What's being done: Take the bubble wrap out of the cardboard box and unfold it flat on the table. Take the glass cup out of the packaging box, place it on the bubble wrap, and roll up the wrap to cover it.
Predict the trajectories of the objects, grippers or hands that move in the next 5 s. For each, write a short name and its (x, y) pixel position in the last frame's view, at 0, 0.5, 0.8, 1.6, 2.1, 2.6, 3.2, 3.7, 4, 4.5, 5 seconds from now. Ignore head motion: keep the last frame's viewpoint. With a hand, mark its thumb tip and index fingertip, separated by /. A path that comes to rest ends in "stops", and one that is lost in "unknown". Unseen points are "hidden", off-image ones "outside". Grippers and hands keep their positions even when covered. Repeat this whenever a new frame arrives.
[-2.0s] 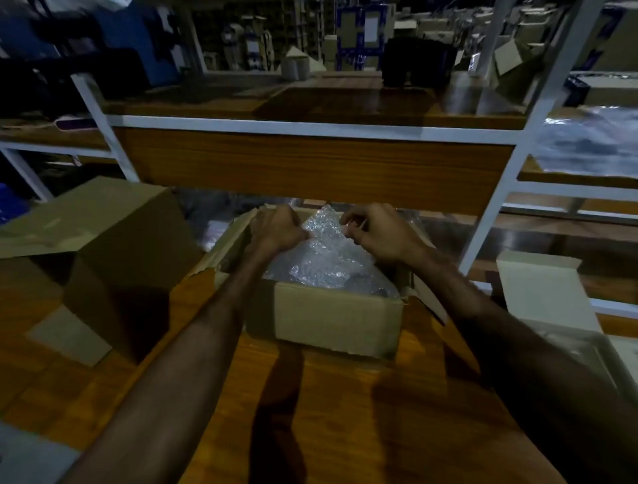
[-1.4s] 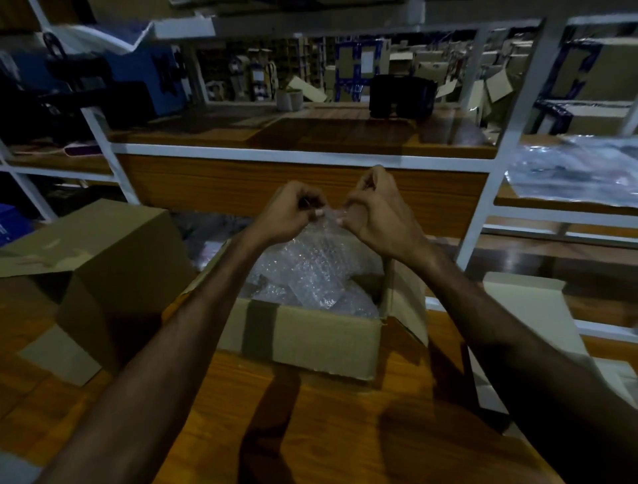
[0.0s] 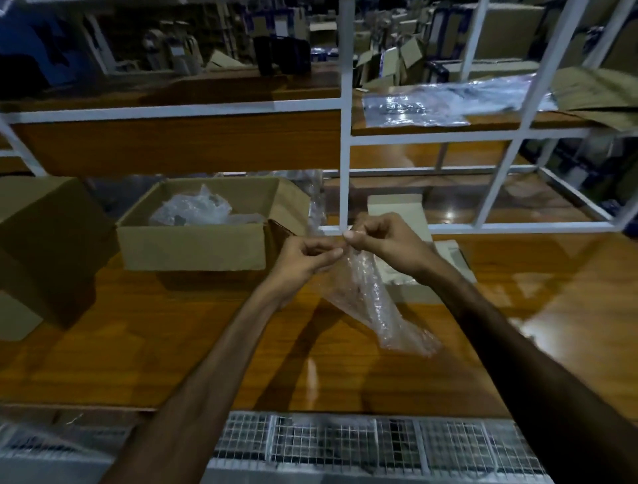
clear bubble wrap sheet: (371, 297) (307, 321) (345, 356) (351, 355) (348, 356) (351, 356) stops
small clear glass cup: hidden hidden (405, 275) (405, 275) (405, 275) (405, 275) (405, 276) (407, 270) (396, 252) (305, 333) (283, 349)
left hand: (342, 253)/(344, 249) (279, 281)/(274, 287) (261, 321)/(265, 320) (333, 348)/(329, 322) (314, 346)/(295, 318) (297, 343)/(275, 318) (294, 349)/(289, 333) (283, 347)/(285, 335) (277, 343)/(275, 333) (259, 374)/(250, 377) (262, 375)/(250, 388)
right hand: (346, 230)/(355, 250) (354, 293)/(362, 297) (407, 326)/(402, 326) (376, 368)/(371, 329) (377, 347)/(396, 318) (410, 341)/(427, 318) (418, 270)/(427, 270) (416, 259)/(416, 261) (409, 245)/(407, 248) (308, 308)/(308, 314) (275, 327)/(278, 333)

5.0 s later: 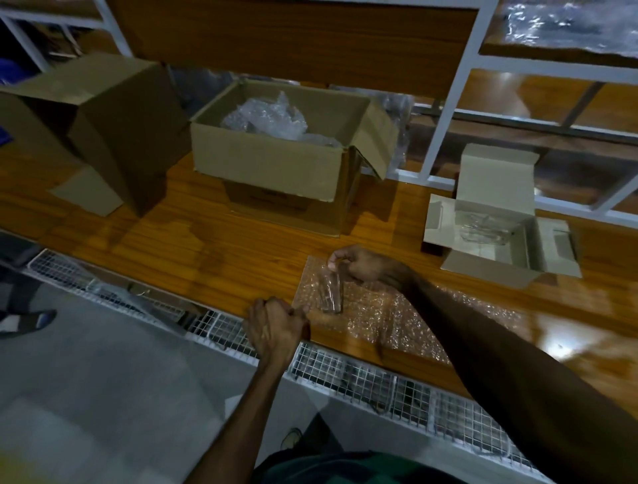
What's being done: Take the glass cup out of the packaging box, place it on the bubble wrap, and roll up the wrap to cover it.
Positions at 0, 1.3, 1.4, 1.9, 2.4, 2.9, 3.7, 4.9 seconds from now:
clear bubble wrap sheet: (397, 317) (396, 320) (396, 320) (397, 320) (422, 315) (429, 318) (427, 317) (444, 326)
small clear glass cup: (331, 288) (327, 289) (328, 288) (329, 285) (343, 289) (354, 292) (377, 295) (412, 312)
left hand: (306, 307)/(293, 315) (314, 295)/(312, 290) (313, 296)/(314, 287) (330, 300)/(315, 284) (355, 308)/(336, 292) (358, 315)/(345, 295) (379, 315)/(365, 287) (405, 319)/(398, 307)
right hand: (329, 266)/(331, 272) (334, 268)/(336, 276) (334, 268)/(336, 277) (338, 269)/(339, 278) (379, 303)/(371, 305) (382, 306)/(379, 312) (393, 322)/(391, 301) (412, 308)/(415, 340)

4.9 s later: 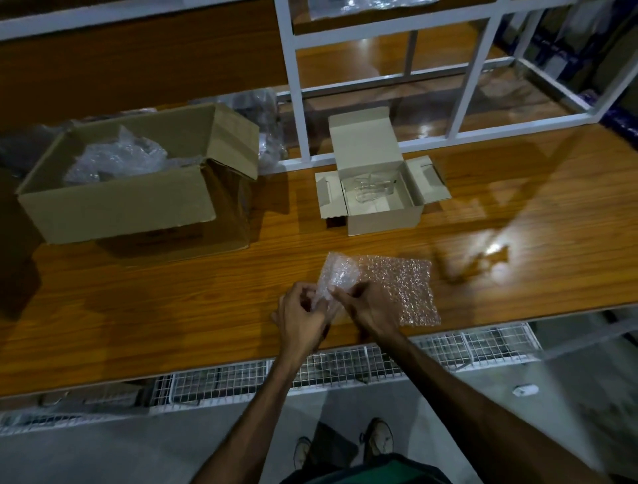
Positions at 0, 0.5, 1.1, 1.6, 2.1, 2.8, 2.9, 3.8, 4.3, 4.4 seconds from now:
clear bubble wrap sheet: (374, 283) (378, 282) (383, 282) (351, 278) (323, 273) (318, 273) (317, 272) (313, 260) (310, 272) (310, 271)
small clear glass cup: (334, 286) (344, 288) (362, 292) (340, 288) (322, 279) (317, 274) (317, 272) (313, 265) (310, 271) (310, 270)
left hand: (329, 296)/(319, 288) (352, 305)/(337, 293) (375, 312)/(360, 301) (346, 288)/(340, 294) (326, 282)/(331, 278) (315, 284)/(325, 272) (315, 284)/(325, 272) (313, 272)/(321, 251) stops
right hand: (331, 284)/(347, 310) (343, 283)/(356, 312) (369, 304)/(376, 308) (360, 296)/(357, 288) (336, 277)/(349, 234) (324, 262)/(323, 214) (319, 262)/(318, 213) (314, 245)/(308, 237) (306, 251)/(302, 223) (307, 249)/(303, 231)

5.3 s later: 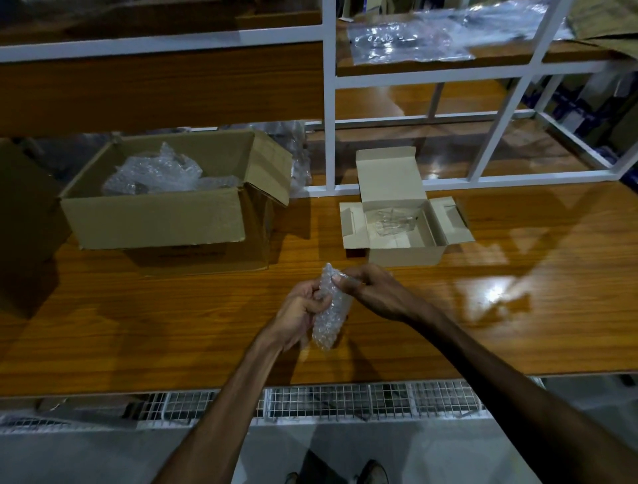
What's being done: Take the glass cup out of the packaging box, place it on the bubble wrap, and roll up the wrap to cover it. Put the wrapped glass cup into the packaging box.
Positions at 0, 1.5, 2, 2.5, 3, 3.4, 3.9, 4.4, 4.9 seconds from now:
clear bubble wrap sheet: (331, 305) (352, 271) (361, 267) (401, 244) (401, 224) (401, 232) stops
small clear glass cup: (331, 304) (352, 271) (361, 267) (401, 244) (401, 224) (400, 232) stops
left hand: (333, 296)/(341, 287) (324, 275)/(324, 277) (350, 265)/(329, 254) (389, 242)/(374, 232) (388, 229)/(389, 219) (386, 240)/(385, 227) (392, 240)/(387, 232) (389, 242)/(389, 231) (377, 245)/(378, 234)
right hand: (332, 272)/(333, 296) (371, 251)/(362, 258) (376, 249)/(365, 277) (421, 230)/(425, 228) (420, 219)/(420, 218) (412, 235)/(418, 239) (408, 244)/(415, 238) (408, 241)/(419, 237) (425, 227)/(422, 227)

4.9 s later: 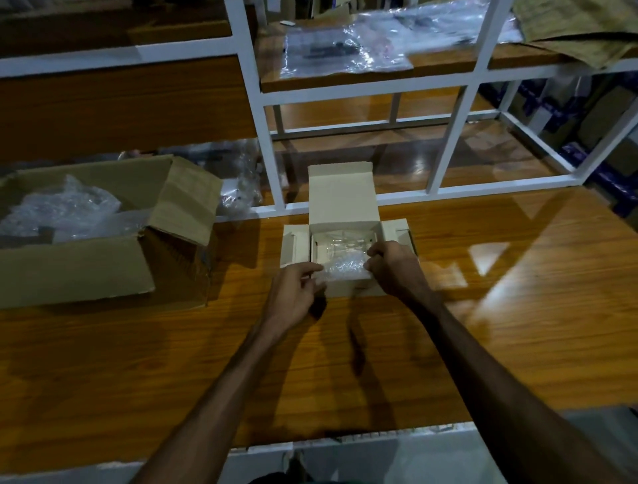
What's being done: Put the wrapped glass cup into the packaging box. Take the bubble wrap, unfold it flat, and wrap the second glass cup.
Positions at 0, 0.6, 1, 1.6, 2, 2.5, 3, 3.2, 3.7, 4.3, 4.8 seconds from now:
clear bubble wrap sheet: (62, 211) (62, 211) (62, 211) (86, 210) (58, 199) (56, 128) (144, 189) (229, 252) (279, 354) (284, 355) (288, 362)
left hand: (317, 280)/(320, 266) (184, 310)/(187, 300) (51, 226)/(57, 215) (35, 197)/(49, 192) (17, 150)/(29, 142) outside (41, 153)/(50, 161) (108, 250)/(97, 247) (170, 357)/(180, 354) (159, 358)/(150, 346) (163, 352)/(156, 346)
right hand: (369, 256)/(368, 255) (217, 263)/(208, 262) (90, 208)/(92, 202) (92, 207)/(99, 200) (11, 177)/(35, 120) (79, 109)/(73, 58) (219, 151)/(218, 147) (293, 210)/(285, 211) (373, 321)/(376, 322) (383, 331)/(389, 332) (386, 337)/(395, 324)

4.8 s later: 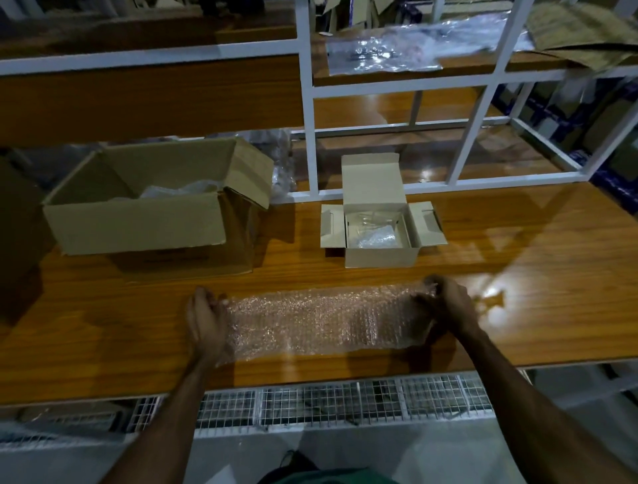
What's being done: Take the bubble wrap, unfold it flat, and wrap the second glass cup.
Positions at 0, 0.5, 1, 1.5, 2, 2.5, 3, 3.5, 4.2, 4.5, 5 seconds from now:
small clear glass cup: (375, 221) (375, 221) (375, 221) (375, 221) (375, 221) (375, 221) (375, 221) (364, 225) (343, 213) (299, 282) (242, 327)
left hand: (222, 303)/(216, 298) (311, 328)/(295, 301) (279, 327)/(251, 298) (287, 320)/(263, 296) (282, 318)/(263, 290) (263, 314)/(238, 291) (270, 315)/(260, 298) (257, 329)/(250, 307) (257, 332)/(251, 316) (238, 345)/(225, 332) (221, 348)/(203, 360)
right hand: (415, 297)/(423, 287) (317, 319)/(319, 294) (360, 319)/(378, 287) (374, 307)/(393, 282) (361, 316)/(375, 287) (398, 301)/(416, 281) (382, 223)/(372, 212) (369, 224)/(370, 218) (362, 205)/(357, 208) (304, 259)/(298, 266) (241, 310)/(237, 315)

